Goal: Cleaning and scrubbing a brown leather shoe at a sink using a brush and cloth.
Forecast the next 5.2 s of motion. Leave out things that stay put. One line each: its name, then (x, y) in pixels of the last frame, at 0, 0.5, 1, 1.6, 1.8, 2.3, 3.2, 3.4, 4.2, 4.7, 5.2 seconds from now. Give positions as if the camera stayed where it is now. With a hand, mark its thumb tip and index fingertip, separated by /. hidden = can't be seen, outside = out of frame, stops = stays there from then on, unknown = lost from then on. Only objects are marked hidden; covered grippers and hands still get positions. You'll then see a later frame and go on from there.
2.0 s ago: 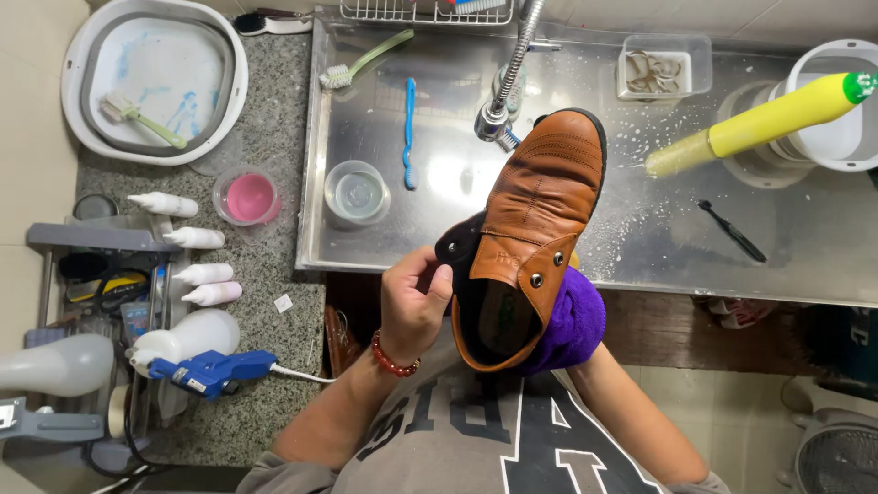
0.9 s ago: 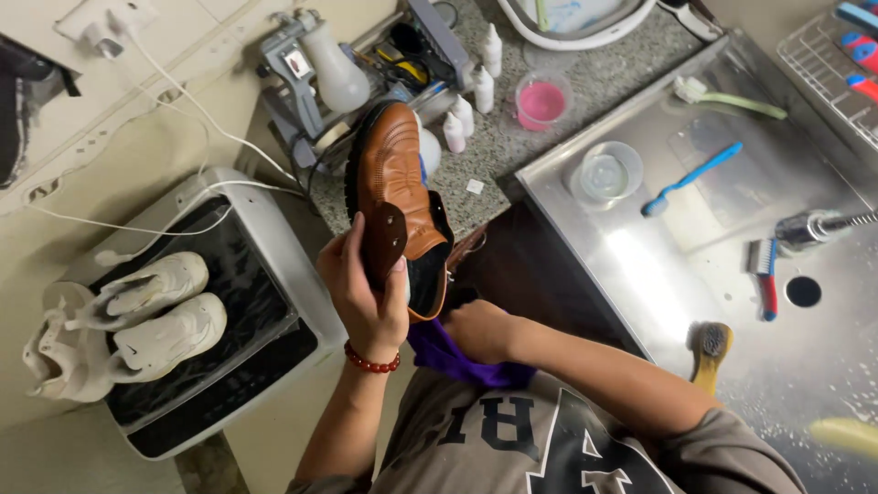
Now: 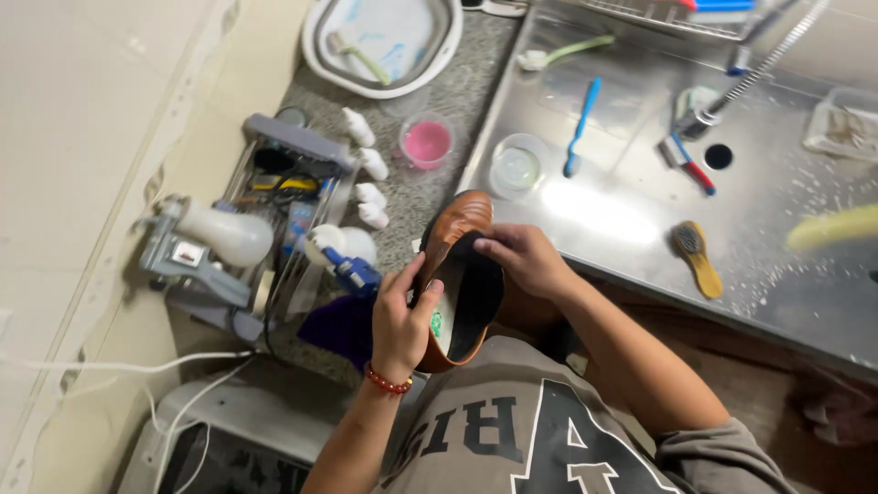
brown leather shoe: (456, 279) (581, 270) (644, 245) (592, 243) (588, 244) (592, 241) (590, 244) (600, 236) (604, 241) (601, 241) (605, 230)
wooden shoe brush: (696, 258) (696, 258) (696, 258) (696, 258) (696, 258) (708, 252) (635, 204) (657, 197) (623, 213) (606, 221) (604, 224)
left hand: (438, 282)/(420, 254) (562, 243)/(565, 239) (648, 225)/(644, 199) (609, 217)/(603, 218) (602, 213)/(596, 215) (603, 208)/(596, 213) (598, 212)/(586, 219) (599, 206)/(588, 216) (583, 228)/(593, 233) (577, 228)/(587, 228) (572, 231)/(582, 230)
right hand: (484, 248)/(480, 246) (634, 253)/(615, 237) (678, 237)/(653, 218) (620, 247)/(612, 233) (625, 243)/(618, 220) (707, 268)/(724, 256) (628, 232)/(629, 217) (633, 220)/(650, 209) (635, 232)/(633, 202) (620, 240)/(615, 208) (621, 239)/(612, 208)

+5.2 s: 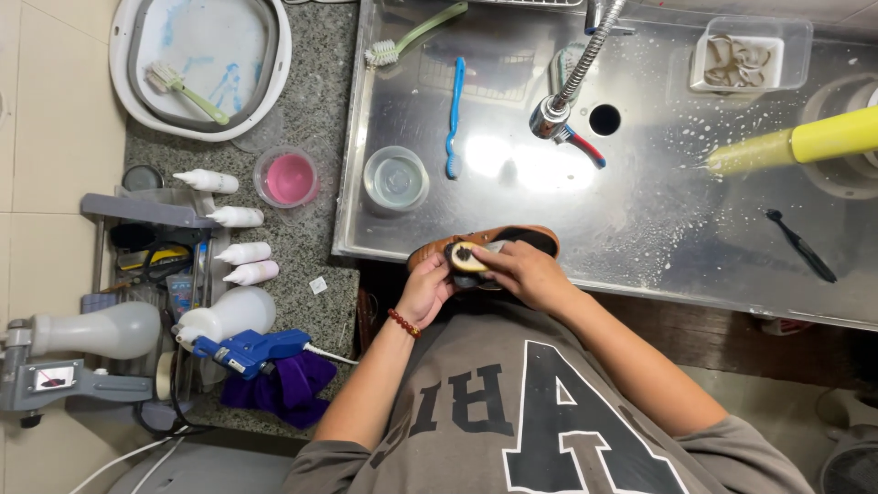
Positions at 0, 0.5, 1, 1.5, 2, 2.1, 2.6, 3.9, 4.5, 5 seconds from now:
brown leather shoe: (480, 254) (473, 236) (481, 205) (481, 212) (476, 210) (467, 216) (458, 203) (466, 214) (447, 213) (471, 217)
wooden shoe brush: (469, 259) (466, 267) (480, 240) (490, 245) (480, 253) (494, 252) (484, 243) (481, 243) (480, 246) (459, 255)
left hand: (448, 263)/(458, 258) (445, 259)/(455, 247) (446, 241)/(454, 227) (435, 252)/(446, 234) (436, 247)/(447, 231) (437, 249)/(446, 231) (429, 253)/(437, 230) (441, 256)/(450, 246) (431, 250)/(437, 237) (436, 242)/(447, 235)
right hand: (487, 274)/(470, 246) (487, 283)/(475, 253) (485, 270)/(489, 231) (486, 274)/(490, 236) (485, 282)/(487, 243) (488, 275)/(492, 237) (481, 268)/(486, 231) (482, 266)/(485, 229) (478, 265)/(483, 229) (466, 279)/(469, 237)

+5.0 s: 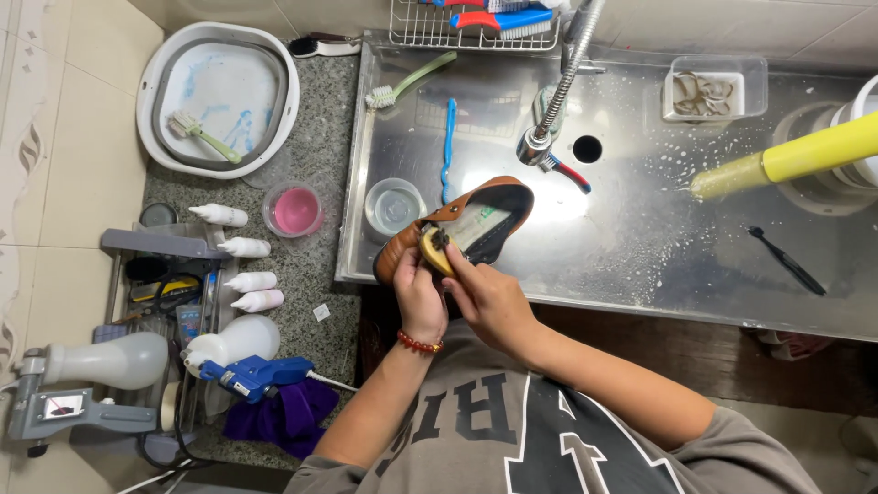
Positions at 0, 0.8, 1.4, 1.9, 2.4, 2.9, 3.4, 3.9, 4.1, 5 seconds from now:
brown leather shoe: (457, 228) (440, 218) (437, 222) (456, 220) (452, 222) (417, 225) (369, 296) (248, 474) outside (299, 315)
purple cloth: (284, 416) (284, 416) (284, 416) (284, 416) (284, 416) (284, 416) (284, 416) (306, 429) (314, 435) (589, 371)
wooden shoe brush: (438, 252) (457, 241) (463, 245) (445, 230) (450, 254) (482, 262) (521, 245) (555, 242) stops
left hand: (425, 253)/(435, 247) (421, 250)/(428, 249) (421, 250)/(429, 247) (429, 249)/(439, 245) (422, 252)/(430, 242) (388, 253)/(395, 249) (326, 334)/(332, 320) outside outside (261, 339)/(274, 339)
right hand: (451, 283)/(451, 242) (464, 269)/(467, 230) (465, 268)/(472, 233) (455, 267)/(457, 227) (461, 280)/(462, 242) (499, 286)/(493, 257) (539, 251)/(536, 238) (359, 396)/(340, 393) (304, 432)/(282, 440) (501, 420)/(465, 397)

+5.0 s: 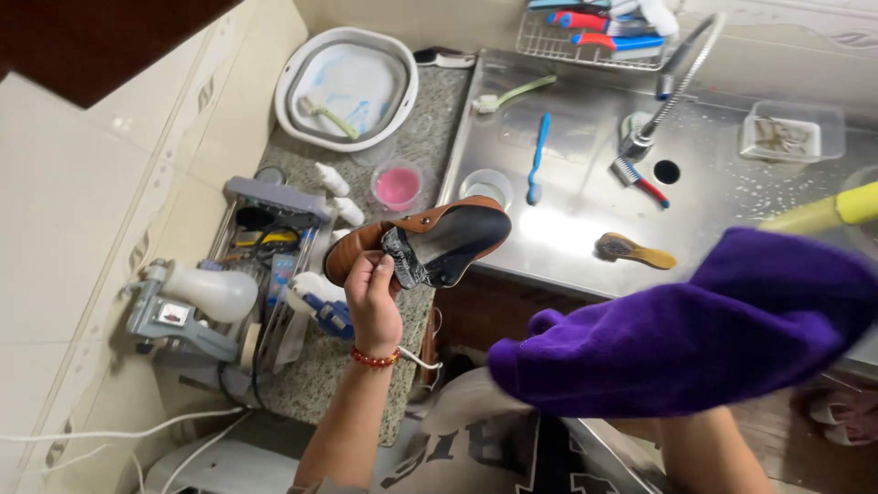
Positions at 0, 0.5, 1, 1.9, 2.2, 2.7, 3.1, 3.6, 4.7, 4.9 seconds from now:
brown leather shoe: (418, 246) (465, 235) (520, 225) (549, 294) (556, 317) (577, 348) (618, 368) (680, 401) (616, 330) (599, 313)
purple cloth: (686, 333) (587, 285) (592, 294) (637, 309) (639, 336) (616, 340) (638, 335) (672, 360) (655, 335) (652, 337)
left hand: (383, 259)/(393, 263) (476, 252)/(478, 255) (560, 273)/(560, 257) (540, 359)/(449, 225) (576, 372)/(466, 267) (600, 410)/(488, 301) (641, 441)/(535, 334) (690, 471)/(640, 393) (614, 389)/(578, 276) (594, 372)/(553, 253)
right hand: (607, 348)/(571, 326) (541, 321)/(549, 263) (552, 282)/(553, 254) (596, 314)/(597, 264) (592, 341)/(589, 271) (579, 374)/(568, 312) (603, 384)/(582, 328) (651, 420)/(616, 361) (617, 338)/(612, 304) (612, 317)/(600, 281)

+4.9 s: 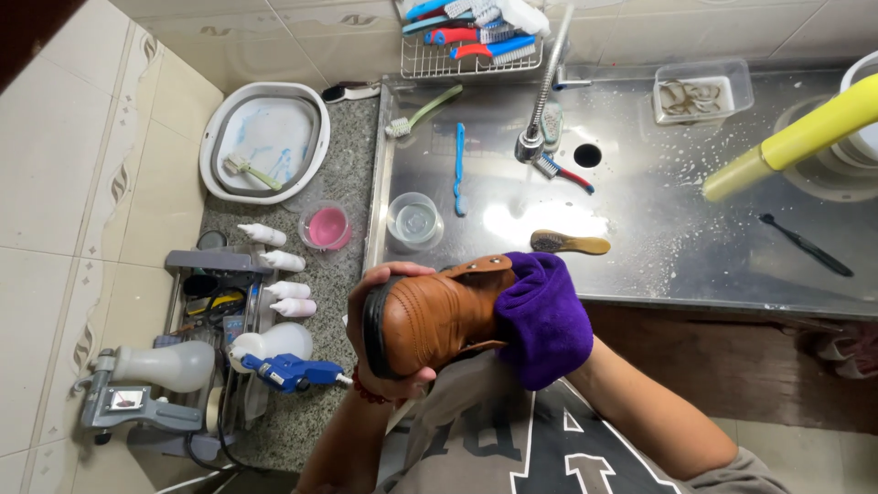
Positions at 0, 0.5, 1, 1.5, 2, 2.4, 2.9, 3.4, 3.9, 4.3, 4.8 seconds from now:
brown leather shoe: (436, 316) (400, 297) (392, 286) (419, 291) (425, 296) (425, 308) (381, 331) (427, 343) (476, 351) (435, 359) (408, 367)
purple cloth: (543, 317) (510, 314) (519, 285) (504, 290) (513, 306) (525, 319) (560, 298) (567, 297) (560, 321) (558, 334) (564, 344)
left hand: (438, 375)/(383, 267) (400, 353)/(351, 257) (381, 322)/(335, 250) (446, 346)/(386, 249) (446, 349)/(383, 255) (446, 364)/(384, 266) (375, 412)/(299, 298) (447, 449)/(359, 337) (460, 410)/(442, 359) (436, 440)/(366, 326) (391, 458)/(320, 335)
right hand: (482, 309)/(471, 276) (463, 350)/(460, 317) (485, 309)/(469, 265) (449, 321)/(441, 271) (461, 328)/(458, 285) (479, 310)/(469, 286) (505, 307)/(489, 278) (526, 305)/(510, 268) (512, 327)/(497, 274) (505, 333)/(486, 281) (507, 359)/(484, 304)

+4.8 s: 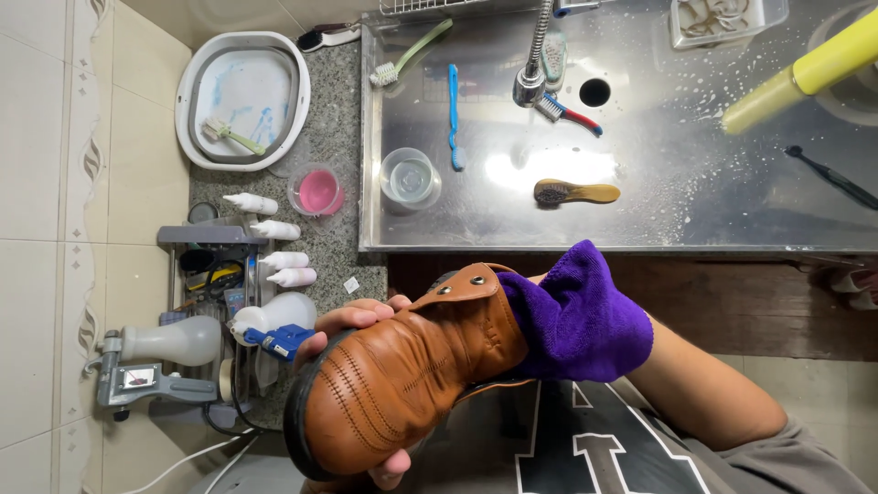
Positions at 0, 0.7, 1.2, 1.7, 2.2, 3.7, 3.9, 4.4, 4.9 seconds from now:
brown leather shoe: (407, 368) (438, 348) (458, 348) (459, 348) (430, 350) (389, 260) (375, 260) (326, 278) (243, 348)
purple cloth: (576, 318) (555, 305) (561, 313) (561, 311) (589, 293) (457, 320) (459, 309) (528, 260) (386, 300)
left hand: (396, 467)/(309, 340) (459, 423)/(369, 319) (470, 444)/(399, 345) (439, 446)/(426, 380) (415, 430)/(381, 372) (368, 311)/(354, 234) (339, 280)/(329, 234) (239, 286)/(253, 254) (134, 408)/(159, 350)
right hand: (516, 336)/(489, 281) (506, 308)/(505, 301) (504, 308)/(493, 295) (517, 330)/(510, 326) (541, 289)/(522, 274) (430, 345)/(405, 313) (449, 339)/(429, 325) (515, 243)/(505, 216) (359, 278)/(347, 292)

